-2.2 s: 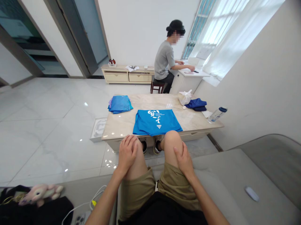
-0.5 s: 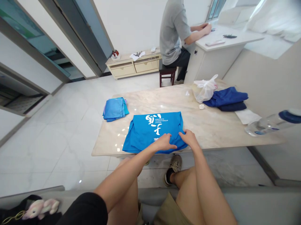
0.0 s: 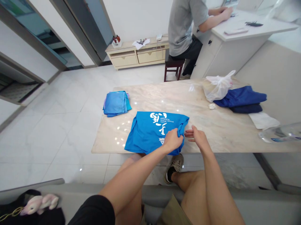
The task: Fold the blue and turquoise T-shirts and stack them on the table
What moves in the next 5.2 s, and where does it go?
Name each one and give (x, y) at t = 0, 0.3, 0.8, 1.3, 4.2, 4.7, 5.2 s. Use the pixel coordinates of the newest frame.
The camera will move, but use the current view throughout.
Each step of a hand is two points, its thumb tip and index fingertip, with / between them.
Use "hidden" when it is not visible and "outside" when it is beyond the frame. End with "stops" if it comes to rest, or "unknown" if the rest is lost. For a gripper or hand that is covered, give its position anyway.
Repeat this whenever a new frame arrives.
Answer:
turquoise T-shirt with white calligraphy: (158, 131) (157, 136) (148, 136) (149, 135) (223, 118) (231, 135) (231, 135)
left hand: (181, 136)/(181, 136) (181, 147)/(181, 147) (132, 135)/(132, 138) (144, 129)/(143, 133) unknown
right hand: (190, 125)/(185, 133) (185, 125)/(187, 130) (151, 119)/(152, 121) (161, 136)/(164, 139) (210, 120)/(217, 116) (174, 200)/(185, 183) outside/(197, 224)

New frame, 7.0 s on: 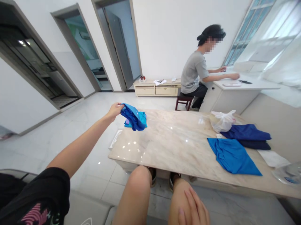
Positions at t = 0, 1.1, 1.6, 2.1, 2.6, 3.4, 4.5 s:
blue Yantai Marathon T-shirt: (133, 117) (163, 139) (172, 136) (175, 138) (178, 141) (172, 136) (163, 163)
left hand: (127, 104)/(124, 106) (124, 113)/(123, 119) (130, 124)/(128, 123) unknown

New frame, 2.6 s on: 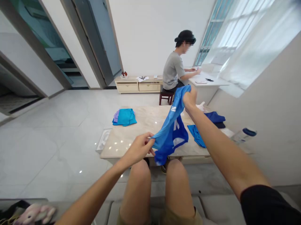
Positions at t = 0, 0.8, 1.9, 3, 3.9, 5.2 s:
blue Yantai Marathon T-shirt: (171, 128) (161, 128) (159, 149) (159, 121) (160, 140) (157, 146)
left hand: (160, 139)/(157, 141) (146, 139)/(148, 134) (129, 135)/(131, 137) (139, 136)/(143, 135) (134, 147)/(136, 144) (133, 138)/(132, 133)

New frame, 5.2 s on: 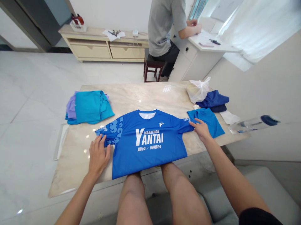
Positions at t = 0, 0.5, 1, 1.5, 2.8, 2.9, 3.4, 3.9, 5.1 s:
blue Yantai Marathon T-shirt: (149, 142) (149, 143) (146, 142) (145, 142) (148, 141) (148, 141) (147, 139) (150, 141) (157, 159)
left hand: (109, 145)/(106, 135) (109, 145)/(107, 135) (109, 145)/(108, 135) (109, 145)/(108, 135) (106, 143)/(103, 137) (108, 140)/(106, 137) (116, 127)/(104, 130) (111, 128)/(109, 127) outside
right hand: (188, 122)/(192, 119) (181, 121)/(180, 116) (162, 130)/(163, 122) (160, 128)/(161, 119) (183, 130)/(184, 124) stops

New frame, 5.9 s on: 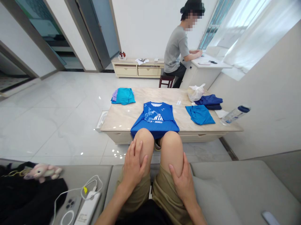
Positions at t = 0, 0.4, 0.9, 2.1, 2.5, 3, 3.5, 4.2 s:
blue Yantai Marathon T-shirt: (156, 119) (156, 119) (156, 119) (156, 122) (158, 102) (158, 120) (158, 113) (159, 113)
left hand: (144, 156)/(142, 142) (145, 153)/(139, 139) (146, 154)/(137, 140) (146, 107)/(144, 107) (142, 87)/(139, 89) (138, 123)/(140, 123) (149, 110)/(148, 106) (151, 155)/(151, 140)
right hand: (171, 165)/(184, 154) (168, 163)/(181, 152) (166, 166)/(177, 153) (169, 107)/(171, 108) (174, 88)/(176, 88) (184, 122)/(180, 123) (167, 112)/(168, 108) (165, 158)/(179, 146)

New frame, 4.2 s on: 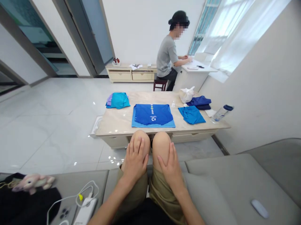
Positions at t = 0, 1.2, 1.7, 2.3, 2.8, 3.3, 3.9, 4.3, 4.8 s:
blue Yantai Marathon T-shirt: (153, 116) (153, 116) (153, 116) (151, 115) (152, 114) (151, 116) (155, 121) (148, 119) (148, 121)
right hand: (158, 157)/(171, 144) (169, 120)/(170, 119) (173, 122)/(173, 120) (165, 121)/(165, 119) (163, 118)/(162, 120) (169, 118)/(168, 119) (171, 119)/(175, 116) (157, 109)/(159, 105) (158, 117)/(157, 116)

